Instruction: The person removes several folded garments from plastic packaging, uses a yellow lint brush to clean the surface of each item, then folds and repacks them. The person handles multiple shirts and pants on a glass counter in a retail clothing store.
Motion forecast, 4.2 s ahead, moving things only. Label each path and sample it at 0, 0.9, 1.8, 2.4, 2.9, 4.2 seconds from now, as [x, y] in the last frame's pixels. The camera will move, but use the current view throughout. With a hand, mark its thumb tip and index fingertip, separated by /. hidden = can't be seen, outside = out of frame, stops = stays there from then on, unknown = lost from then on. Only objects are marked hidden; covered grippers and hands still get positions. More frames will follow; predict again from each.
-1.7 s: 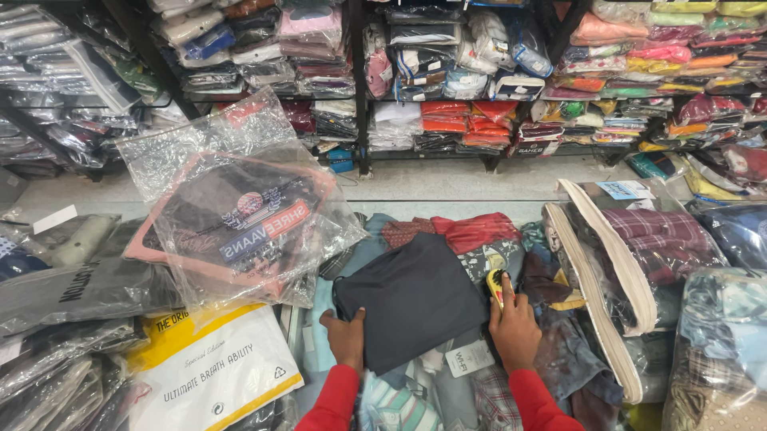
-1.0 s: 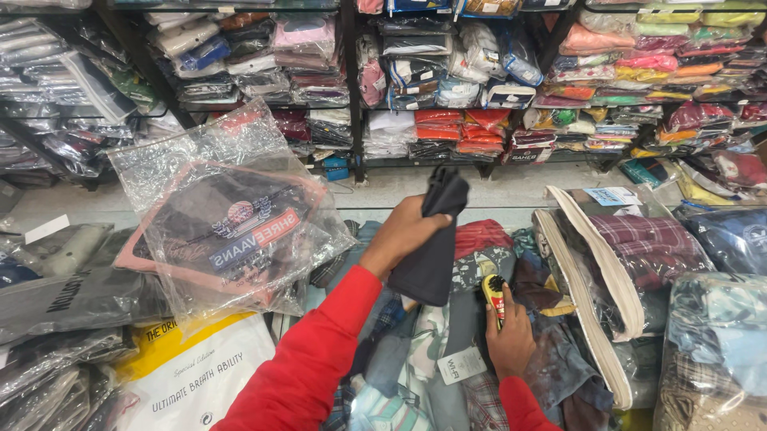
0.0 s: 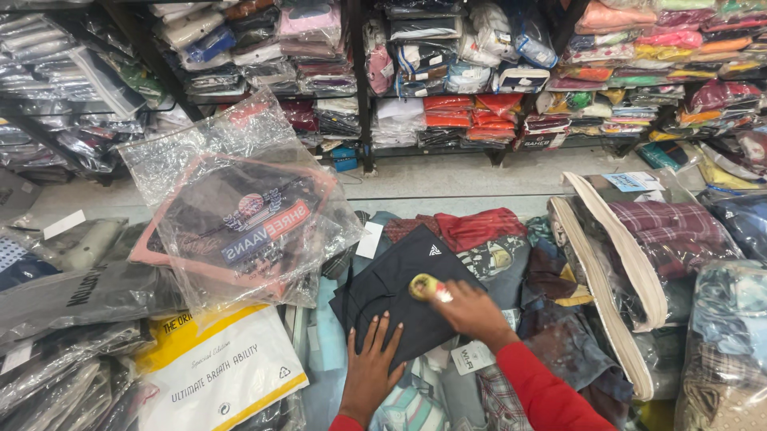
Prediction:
yellow lint brush: [434, 290] [401, 281] [414, 261] [435, 257] [437, 303] [416, 257]
left hand: [404, 363]/[399, 324] [380, 369]/[387, 333] stops
right hand: [438, 307]/[428, 293] [412, 293]/[399, 272] [415, 277]/[416, 255] [439, 276]/[443, 250] [446, 311]/[441, 292] [414, 276]/[414, 252]

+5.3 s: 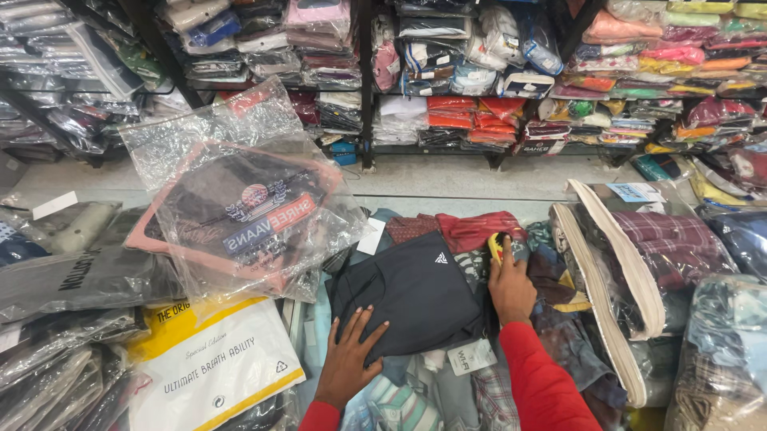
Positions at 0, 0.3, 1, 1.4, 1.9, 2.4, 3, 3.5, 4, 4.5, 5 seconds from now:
folded navy garment with white triangle logo: [405, 297] [404, 297] [418, 312] [415, 313] [429, 316] [466, 313] [577, 324] [576, 334] [528, 349] [512, 378] [487, 362]
yellow lint brush: [499, 251] [514, 265] [529, 274] stops
clear Shreevaans plastic bag: [243, 196] [243, 196] [243, 196] [243, 196] [243, 196] [251, 194] [419, 234] [425, 263] [412, 241] [414, 249] [431, 254]
left hand: [381, 360]/[386, 323] [373, 295]/[372, 275] [386, 327]/[365, 321] [399, 316]/[377, 301] [436, 337]/[441, 323] [338, 265]/[341, 223] [347, 296]/[366, 301] [425, 329]/[441, 302] [423, 292]/[421, 273] [423, 322]/[420, 316] [420, 325]/[419, 317]
right hand: [488, 263]/[501, 239] [512, 290]/[526, 261] [444, 314]/[478, 292] [444, 309]/[462, 290] [432, 308]/[439, 291] [455, 315]/[449, 298] [566, 304]/[551, 276] [560, 324]/[542, 296] [533, 348]/[542, 320] [531, 387]/[517, 368] [481, 363]/[486, 352]

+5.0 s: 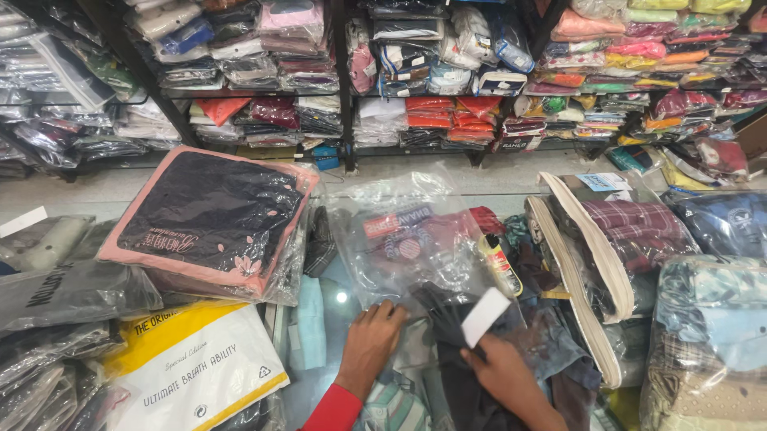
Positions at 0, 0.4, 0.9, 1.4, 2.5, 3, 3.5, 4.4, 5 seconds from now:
folded navy garment with white triangle logo: [467, 353] [456, 321] [411, 301] [407, 282] [398, 255] [398, 273] [392, 276] [425, 253] [257, 203]
clear Shreevaans plastic bag: [407, 251] [457, 261] [415, 279] [417, 282] [396, 279] [399, 279] [395, 282] [428, 251] [263, 207]
left hand: [401, 321]/[400, 314] [422, 331]/[432, 318] [370, 336]/[379, 312] [355, 360]/[348, 354] [306, 330]/[346, 305] [339, 310]/[329, 327] [333, 313]/[328, 317] [328, 274]/[355, 266] [146, 226]/[153, 207]
right hand: [463, 355]/[467, 344] [465, 313]/[465, 289] [444, 294]/[448, 271] [372, 337]/[376, 301] [469, 330]/[449, 299] [461, 313]/[466, 311] [386, 353]/[391, 314] [502, 244]/[473, 239] [350, 196]/[332, 194]

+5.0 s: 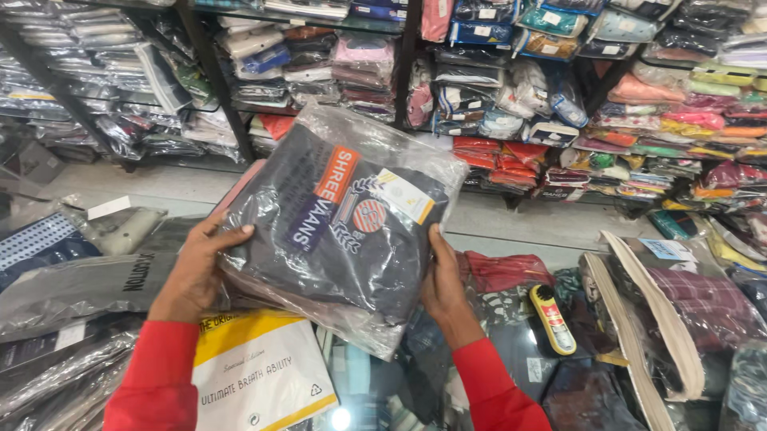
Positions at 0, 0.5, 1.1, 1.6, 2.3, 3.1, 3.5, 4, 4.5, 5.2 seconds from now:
folded navy garment with white triangle logo: [338, 221] [295, 232] [269, 235] [292, 237] stops
clear Shreevaans plastic bag: [342, 225] [297, 232] [270, 235] [293, 239] stops
folded dark grey Puma pants with drawstring: [90, 291] [90, 291] [62, 301] [31, 298] outside [459, 341] [457, 336] [460, 327] [435, 324] [465, 337]
frosted plastic bag printed 100% cotton: [90, 291] [90, 291] [62, 301] [33, 297] [146, 413] [447, 339] [454, 339] [460, 329] [469, 311] [653, 278]
left hand: [248, 231]/[253, 213] [223, 237]/[220, 218] [197, 315]/[182, 272] [107, 275]/[101, 270] outside/[13, 298] [374, 356]/[372, 349] [387, 301]/[378, 284] [375, 312]/[389, 313] [383, 331]/[380, 313] [396, 325]/[396, 314]
right hand: [436, 228]/[413, 223] [348, 257]/[358, 242] [331, 258]/[329, 238] [302, 280]/[307, 254] [340, 340]/[321, 310] [560, 360]/[558, 350] [510, 366]/[533, 352] [517, 309]/[523, 289] [464, 274]/[457, 248] [736, 245]/[749, 226]

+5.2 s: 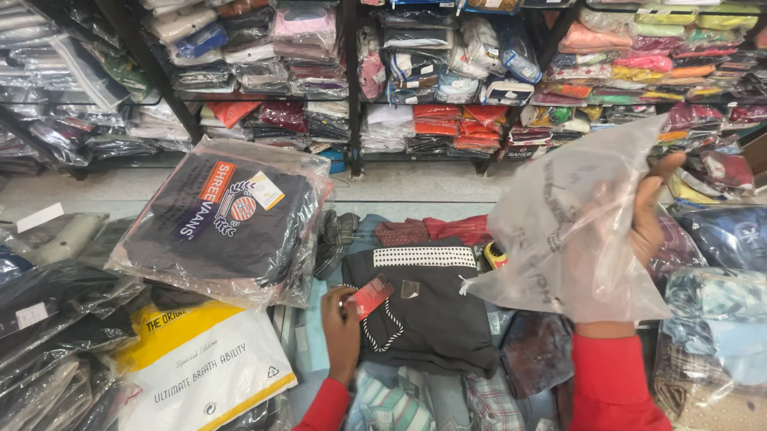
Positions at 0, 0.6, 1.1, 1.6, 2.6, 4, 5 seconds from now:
yellow lint brush: [495, 255] [498, 262] [500, 267] [505, 252] [487, 260] [450, 277] [512, 282]
frosted plastic bag printed 100% cotton: [575, 227] [402, 202] [216, 218] [204, 226] stops
left hand: [351, 302]/[352, 290] [323, 252]/[283, 205] [175, 291]/[134, 279] [198, 310]/[187, 294] [396, 310]/[387, 279] [396, 308]/[387, 278] [390, 306]/[376, 276]
right hand: [646, 187]/[657, 167] [546, 189]/[534, 161] [494, 281]/[514, 255] [493, 266]/[515, 243] [469, 276]/[480, 252] [458, 299]/[449, 273] [504, 293]/[521, 273]

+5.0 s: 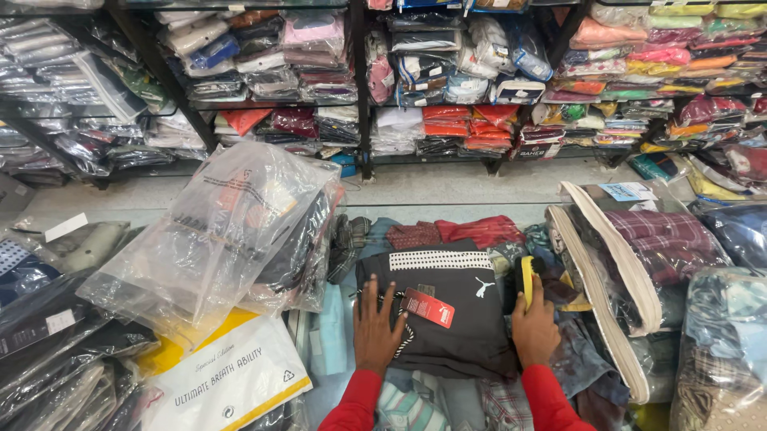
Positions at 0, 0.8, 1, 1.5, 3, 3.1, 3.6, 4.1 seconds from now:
yellow lint brush: [526, 284] [523, 297] [525, 300] [528, 299] [466, 274] [490, 265] [484, 289] [405, 271]
folded dark grey Puma pants with drawstring: [434, 309] [432, 285] [446, 206] [414, 272] [398, 275] [398, 275] [409, 302] [407, 302]
left hand: [403, 311]/[387, 281] [407, 245]/[405, 238] [450, 218]/[450, 188] [364, 331]/[378, 318] [381, 356]/[388, 337] [383, 350]/[389, 331] [363, 346]/[344, 319] [378, 304]/[358, 276]
right hand: [518, 295]/[536, 275] [518, 317]/[529, 293] [518, 318]/[530, 295] [521, 317]/[532, 293] [466, 289]/[470, 269] [483, 277]/[495, 257] [483, 292]/[486, 275] [419, 289]/[406, 268]

